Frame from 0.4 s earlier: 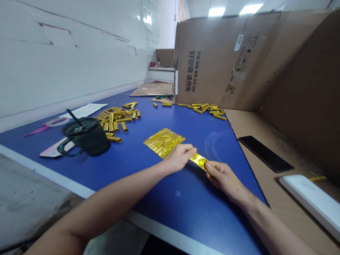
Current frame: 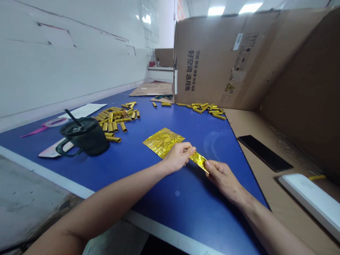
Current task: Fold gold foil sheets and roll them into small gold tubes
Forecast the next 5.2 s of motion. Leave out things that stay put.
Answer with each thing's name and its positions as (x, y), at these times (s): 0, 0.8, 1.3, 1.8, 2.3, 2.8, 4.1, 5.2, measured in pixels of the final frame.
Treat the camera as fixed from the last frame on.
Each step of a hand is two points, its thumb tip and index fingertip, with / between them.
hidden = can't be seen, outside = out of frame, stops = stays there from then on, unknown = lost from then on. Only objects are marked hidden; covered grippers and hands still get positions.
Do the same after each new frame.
folded gold foil strip: (199, 160) (197, 163) (201, 170) (204, 166) (202, 172) (199, 181) (196, 158) (197, 163)
left hand: (197, 147)/(190, 155) (183, 131)/(177, 142) (202, 164)/(198, 170) (205, 159)/(200, 167) (208, 167)/(201, 172) (211, 183)/(204, 184) (208, 159)/(202, 162) (198, 151)/(195, 154)
right hand: (204, 161)/(208, 176) (205, 164)/(211, 179) (209, 160)/(216, 173) (210, 160)/(217, 178) (209, 160)/(216, 175) (202, 167)/(211, 181) (201, 162)/(203, 176) (202, 164)/(205, 175)

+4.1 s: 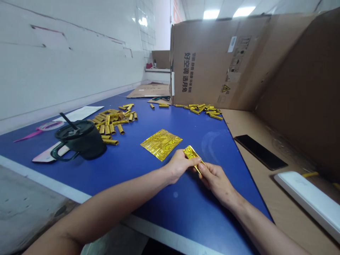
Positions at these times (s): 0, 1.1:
left hand: (205, 160)/(200, 162) (196, 152)/(192, 155)

